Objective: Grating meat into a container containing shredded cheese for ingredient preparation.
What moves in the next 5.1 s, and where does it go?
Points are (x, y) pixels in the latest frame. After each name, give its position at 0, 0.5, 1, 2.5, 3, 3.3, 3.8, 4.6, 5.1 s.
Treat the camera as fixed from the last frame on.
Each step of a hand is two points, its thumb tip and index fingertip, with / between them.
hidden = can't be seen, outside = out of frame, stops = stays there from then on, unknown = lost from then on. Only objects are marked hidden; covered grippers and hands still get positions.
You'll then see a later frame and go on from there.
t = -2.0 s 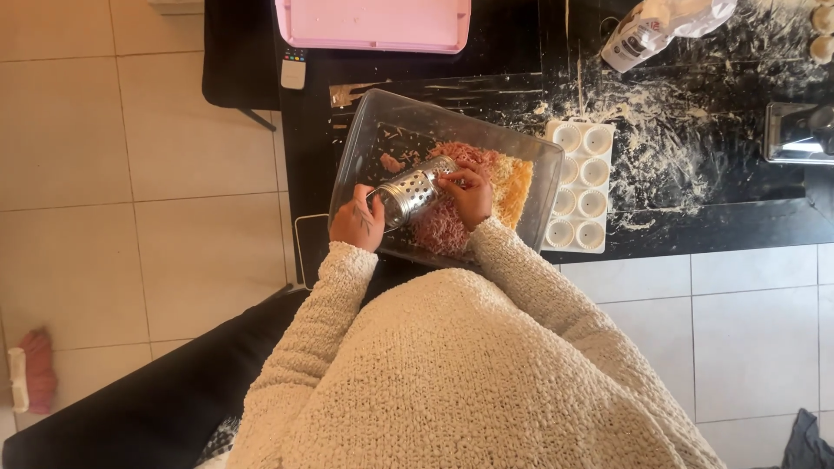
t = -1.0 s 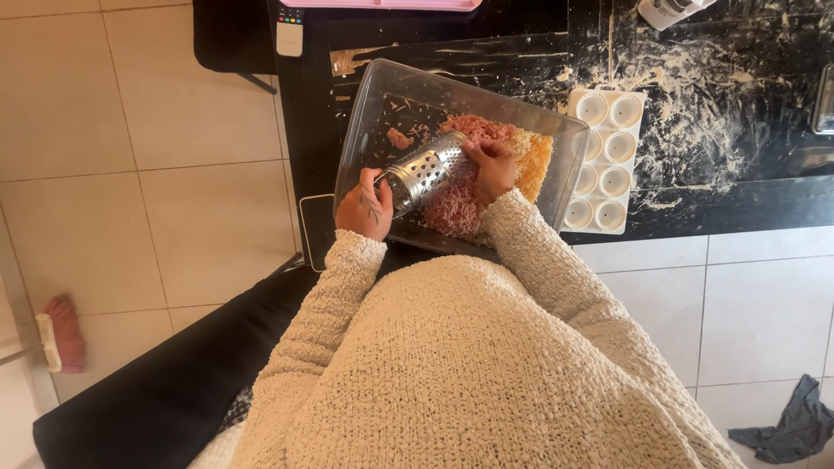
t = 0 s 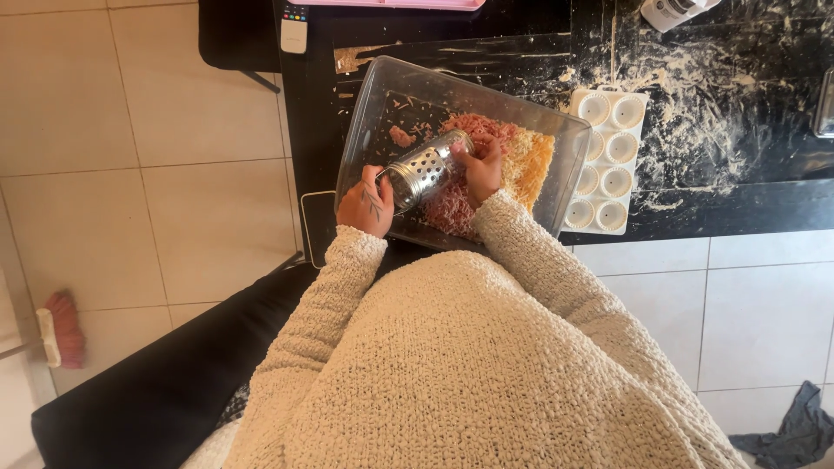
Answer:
right hand: (457, 142)/(470, 137) (468, 142)/(467, 145) (448, 147)/(469, 145) (457, 150)/(453, 149) (448, 148)/(468, 133) (460, 142)/(471, 137) (478, 145)/(472, 135) (514, 237)/(515, 227) (503, 194)/(505, 179)

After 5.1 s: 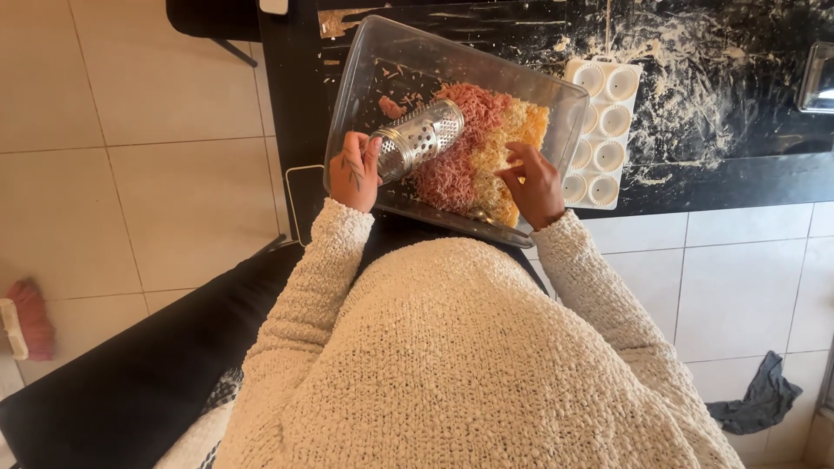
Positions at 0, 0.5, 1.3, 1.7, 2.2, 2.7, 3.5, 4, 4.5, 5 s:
metal spoon: (485, 218) (485, 218) (494, 212) (504, 131) (482, 125) (466, 131) hidden hidden hidden hidden
left hand: (378, 138)/(372, 148) (377, 137)/(371, 147) (365, 123)/(364, 134) (363, 120)/(360, 131) (349, 122)/(350, 135) (342, 125)/(348, 142) (347, 111)/(344, 134) (362, 108)/(349, 127) (367, 113)/(350, 134) (360, 111)/(347, 130)
right hand: (502, 166)/(504, 150) (493, 146)/(505, 122) (507, 215)/(504, 218) (522, 143)/(518, 139) (488, 133)/(486, 132) (475, 141)/(471, 136) (485, 150)/(471, 144) (486, 149)/(490, 148) (488, 146)/(483, 136) (488, 151)/(484, 152)

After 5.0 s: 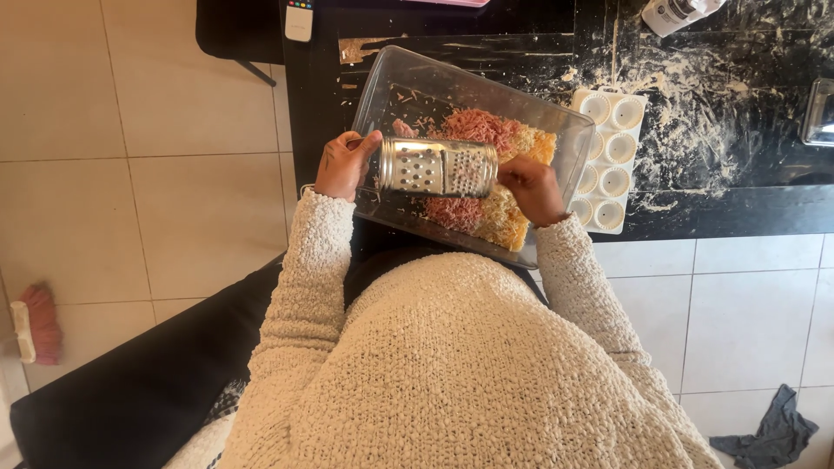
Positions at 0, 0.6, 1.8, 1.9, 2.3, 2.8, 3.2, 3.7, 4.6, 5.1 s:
cylindrical metal grater: (437, 167) (436, 167) (424, 149) (423, 150) (422, 148) (426, 147) (426, 147) (429, 155) (426, 148) (420, 142)
metal spoon: hidden hidden (476, 175) (484, 173) (474, 176) (484, 176) (489, 177) (495, 154) (497, 167) (485, 169)
left hand: (376, 134)/(363, 151) (374, 134)/(363, 151) (376, 125)/(358, 152) (376, 126)/(357, 153) (375, 124)/(356, 151) (377, 122)/(361, 148) (375, 123)/(357, 148) (381, 129)/(361, 153) (377, 122)/(358, 147) (369, 118)/(351, 144)
right hand: (497, 174)/(494, 174) (500, 176)/(498, 175) (494, 175)/(487, 172) (500, 171)/(497, 171) (490, 173)/(484, 173) (500, 176)/(495, 173) (498, 174)/(493, 174) (505, 165)/(503, 156) (501, 164)/(497, 164) (496, 165)/(491, 167)

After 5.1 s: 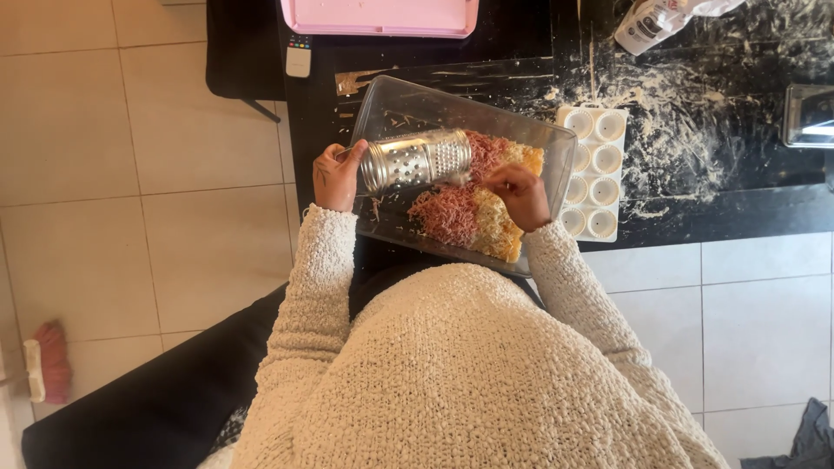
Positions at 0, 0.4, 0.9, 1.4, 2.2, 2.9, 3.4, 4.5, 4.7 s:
cylindrical metal grater: (414, 160) (413, 153) (410, 150) (419, 175) (409, 191) (410, 191) (416, 176) stops
metal spoon: (477, 182) (469, 174) (481, 172) (495, 208) (515, 258) (515, 258) (515, 258) hidden hidden
pink meat chunk: hidden hidden hidden hidden (392, 152) (393, 140) (442, 150) (454, 147) (445, 157)
left hand: (365, 140)/(350, 165) (357, 137)/(346, 160) (353, 137)/(339, 160) (384, 163)/(377, 178) (381, 193)/(367, 206) (391, 195)/(376, 206) (376, 178)/(373, 183) stops
right hand: (488, 179)/(484, 181) (481, 175)/(479, 176) (496, 167)/(490, 170) (506, 236)/(511, 235) (443, 139)/(438, 129) (399, 145)/(397, 146) (448, 151)/(448, 150) (467, 147)/(456, 147) (459, 154)/(448, 156)

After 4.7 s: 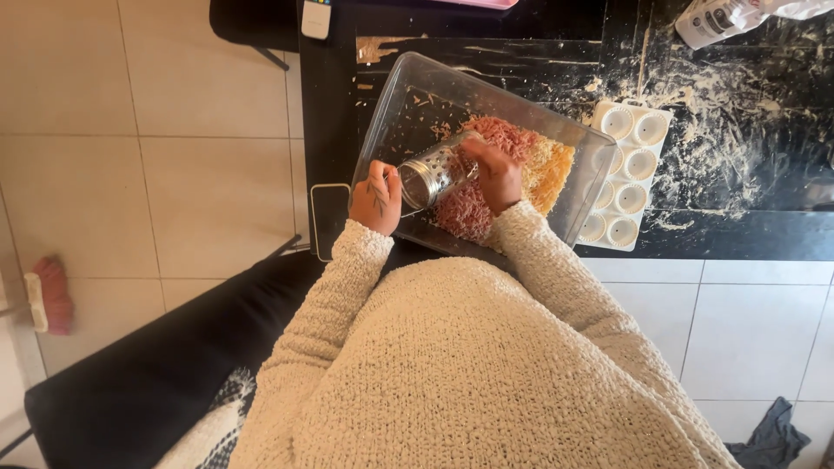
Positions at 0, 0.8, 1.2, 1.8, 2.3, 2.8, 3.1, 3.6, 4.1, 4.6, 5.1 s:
right hand: (480, 146)/(468, 146) (485, 138)/(477, 137) (469, 148)/(460, 146) (468, 163)/(460, 136) (490, 152)/(478, 129) (481, 154)/(477, 145) (463, 167)/(459, 143) (474, 167)/(473, 140) (480, 169)/(471, 154) (488, 154)/(477, 162) (461, 175)/(462, 146)

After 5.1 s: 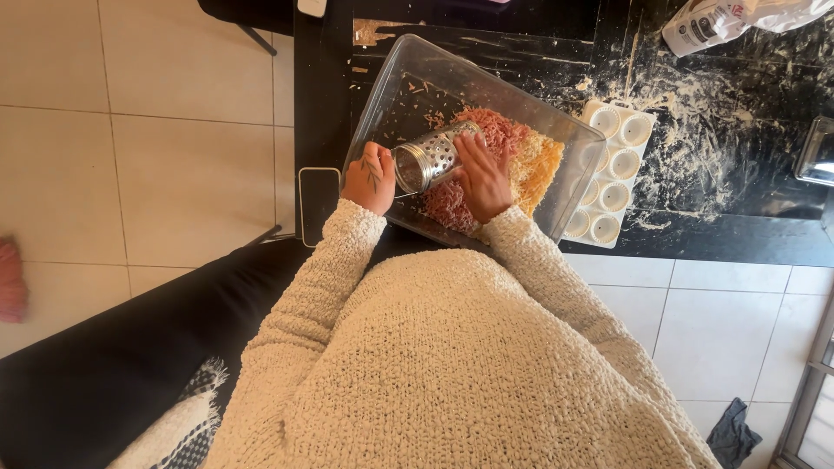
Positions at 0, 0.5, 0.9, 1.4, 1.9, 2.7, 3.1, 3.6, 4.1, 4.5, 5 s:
cylindrical metal grater: (434, 156) (434, 159) (434, 158) (432, 157) (431, 154) (432, 158) (456, 167) (477, 163) (503, 154) (483, 145) (466, 129)
left hand: (387, 150)/(384, 157) (387, 151)/(384, 155) (385, 151)/(382, 157) (382, 147)/(379, 153) (382, 146)/(377, 154) (382, 142)/(379, 153) (455, 145)/(441, 147) (429, 110)/(442, 57) (494, 164)/(501, 97) (462, 165)/(455, 116) (421, 141)/(438, 130)
right hand: (456, 166)/(458, 137) (465, 161)/(467, 133) (485, 152)/(480, 142) (461, 154)/(457, 141) (495, 165)/(473, 131) (509, 161)/(512, 139) (430, 193)/(471, 127) (443, 173)/(502, 134) (466, 177)/(530, 126) (470, 178)/(508, 129) (561, 151)/(512, 159)

